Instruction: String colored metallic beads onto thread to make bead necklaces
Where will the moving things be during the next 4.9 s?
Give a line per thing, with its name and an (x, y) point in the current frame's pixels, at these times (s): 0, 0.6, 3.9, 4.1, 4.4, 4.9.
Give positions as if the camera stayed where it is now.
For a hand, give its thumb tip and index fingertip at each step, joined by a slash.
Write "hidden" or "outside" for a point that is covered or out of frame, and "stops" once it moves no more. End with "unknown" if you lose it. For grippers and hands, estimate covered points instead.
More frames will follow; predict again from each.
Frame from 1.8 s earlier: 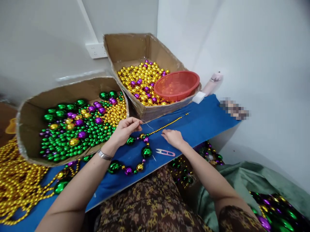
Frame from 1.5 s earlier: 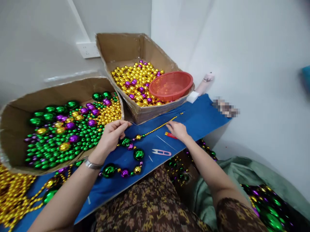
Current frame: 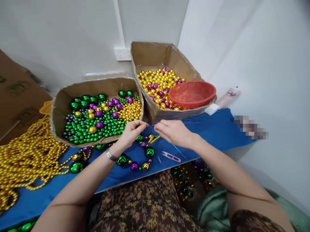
green, purple and gold bead necklace: (143, 157) (138, 162) (133, 163) (138, 160) (143, 153) (135, 153)
left hand: (148, 124)/(147, 128) (152, 134)/(148, 140) (143, 139)/(148, 133) (142, 143)/(151, 134) (137, 138)/(147, 132) (140, 139)/(144, 131)
right hand: (157, 129)/(157, 130) (148, 126)/(147, 126) unknown

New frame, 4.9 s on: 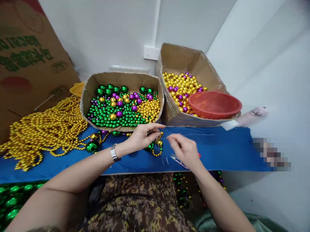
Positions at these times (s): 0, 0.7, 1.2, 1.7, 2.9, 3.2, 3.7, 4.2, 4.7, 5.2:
green, purple and gold bead necklace: (153, 146) (153, 145) (151, 145) (153, 143) (153, 138) (154, 131) (153, 105) (150, 116) (150, 143) (149, 153)
left hand: (161, 133)/(165, 128) (154, 134)/(159, 133) (151, 126)/(150, 131) (154, 126)/(151, 132) (172, 106)/(167, 114) (175, 67)/(169, 80) unknown
right hand: (167, 138)/(163, 138) (161, 137)/(162, 143) (160, 134)/(158, 138) (179, 120)/(177, 126) (175, 125)/(173, 127) (181, 103)/(175, 103) (203, 39)/(197, 45) (204, 51)/(188, 64) (182, 102)/(175, 105) (166, 127)/(167, 131)

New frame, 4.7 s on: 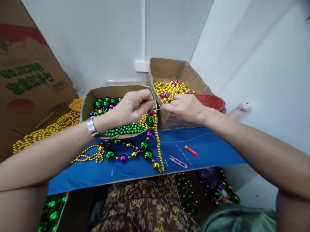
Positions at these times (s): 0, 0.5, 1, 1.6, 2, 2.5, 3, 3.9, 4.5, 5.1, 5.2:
green, purple and gold bead necklace: (145, 143) (146, 152) (148, 144) (148, 141) (147, 156) (145, 156) (144, 156) (143, 157) stops
left hand: (156, 104)/(152, 109) (161, 122)/(159, 128) (155, 121)/(151, 126) (149, 120)/(145, 124) (154, 135)/(152, 140) (147, 136)/(146, 140) (146, 136)/(146, 135) (141, 139)/(144, 142) (141, 139)/(145, 142) (148, 143)/(150, 140) (148, 142)/(149, 142)
right hand: (169, 106)/(165, 110) (158, 128)/(160, 132) (159, 125)/(155, 115) (145, 152)/(145, 136) (156, 137)/(152, 134) (158, 130)/(158, 132) (151, 133)/(150, 136) (148, 134)/(148, 136) (148, 136)/(148, 139) stops

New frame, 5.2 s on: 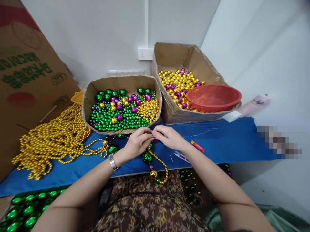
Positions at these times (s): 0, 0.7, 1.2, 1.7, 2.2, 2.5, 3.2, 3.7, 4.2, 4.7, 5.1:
green, purple and gold bead necklace: (148, 157) (148, 155) (148, 155) (149, 155) (149, 155) (148, 157) (148, 155) (148, 155) (148, 155) (148, 157) (152, 149)
left hand: (153, 139)/(154, 139) (138, 124)/(136, 132) (140, 122)/(147, 129) (149, 128)/(150, 132) (148, 127)/(148, 131) (150, 129)/(150, 134) (144, 127)/(143, 132) (142, 127)/(140, 133) (144, 125)/(144, 131) (160, 140)/(159, 132) (154, 130)/(153, 121)
right hand: (152, 132)/(154, 138) (167, 123)/(168, 132) (163, 130)/(160, 134) (156, 123)/(153, 122) (152, 136)/(149, 135) (147, 137)/(145, 134) (164, 128)/(163, 131) (173, 124)/(174, 129) (152, 134)/(152, 131) (149, 117)/(149, 124) (166, 96)/(165, 105)

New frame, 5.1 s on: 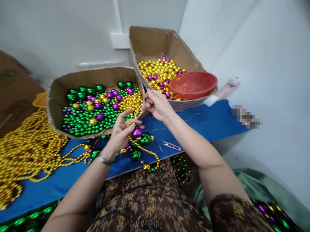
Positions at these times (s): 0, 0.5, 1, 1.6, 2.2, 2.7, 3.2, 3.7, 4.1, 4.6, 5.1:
green, purple and gold bead necklace: (137, 147) (137, 150) (140, 153) (138, 153) (139, 153) (139, 150) (141, 151) (139, 154) stops
pink thread snips: (172, 146) (171, 146) (156, 137) (148, 137) (147, 137) (162, 140) (167, 140) stops
red lighter with yellow top: (184, 134) (184, 134) (184, 134) (184, 134) (184, 134) (184, 134) (180, 130) (151, 133) (145, 136) stops
left hand: (137, 126)/(136, 117) (137, 132)/(137, 126) (142, 144)/(145, 129) (142, 145)/(146, 128) (144, 145)/(147, 128) (139, 140)/(141, 122) (142, 142)/(145, 122) (143, 144)/(145, 123) stops
right hand: (144, 88)/(146, 98) (171, 147)/(170, 144) (157, 136)/(154, 139) (147, 137)/(147, 142) (146, 138)/(145, 142) (162, 140)/(162, 137) (180, 132)/(179, 129) (153, 135)/(149, 134) (145, 134)/(150, 142) (144, 133)/(152, 140) (143, 135)/(149, 141)

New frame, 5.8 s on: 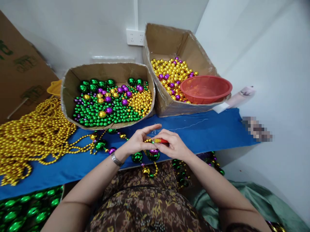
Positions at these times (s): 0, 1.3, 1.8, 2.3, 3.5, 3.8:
green, purple and gold bead necklace: (146, 155) hidden outside outside hidden hidden
red lighter with yellow top: (161, 141) hidden (174, 139) stops

